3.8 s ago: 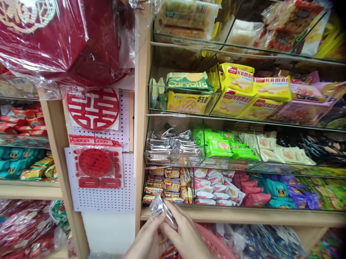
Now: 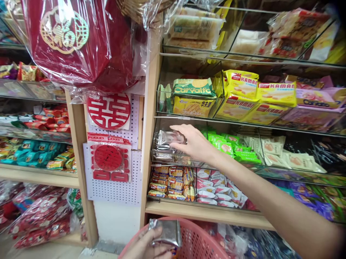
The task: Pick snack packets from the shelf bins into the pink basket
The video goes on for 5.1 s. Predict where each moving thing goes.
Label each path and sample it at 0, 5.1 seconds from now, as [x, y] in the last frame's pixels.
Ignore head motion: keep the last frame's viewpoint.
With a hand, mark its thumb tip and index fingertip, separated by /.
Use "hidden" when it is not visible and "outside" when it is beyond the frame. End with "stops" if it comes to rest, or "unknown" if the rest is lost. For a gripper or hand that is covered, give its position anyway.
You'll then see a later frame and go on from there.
silver snack packet: [171, 138] [184, 146]
right hand: [171, 146]/[170, 130] [178, 157]/[175, 141]

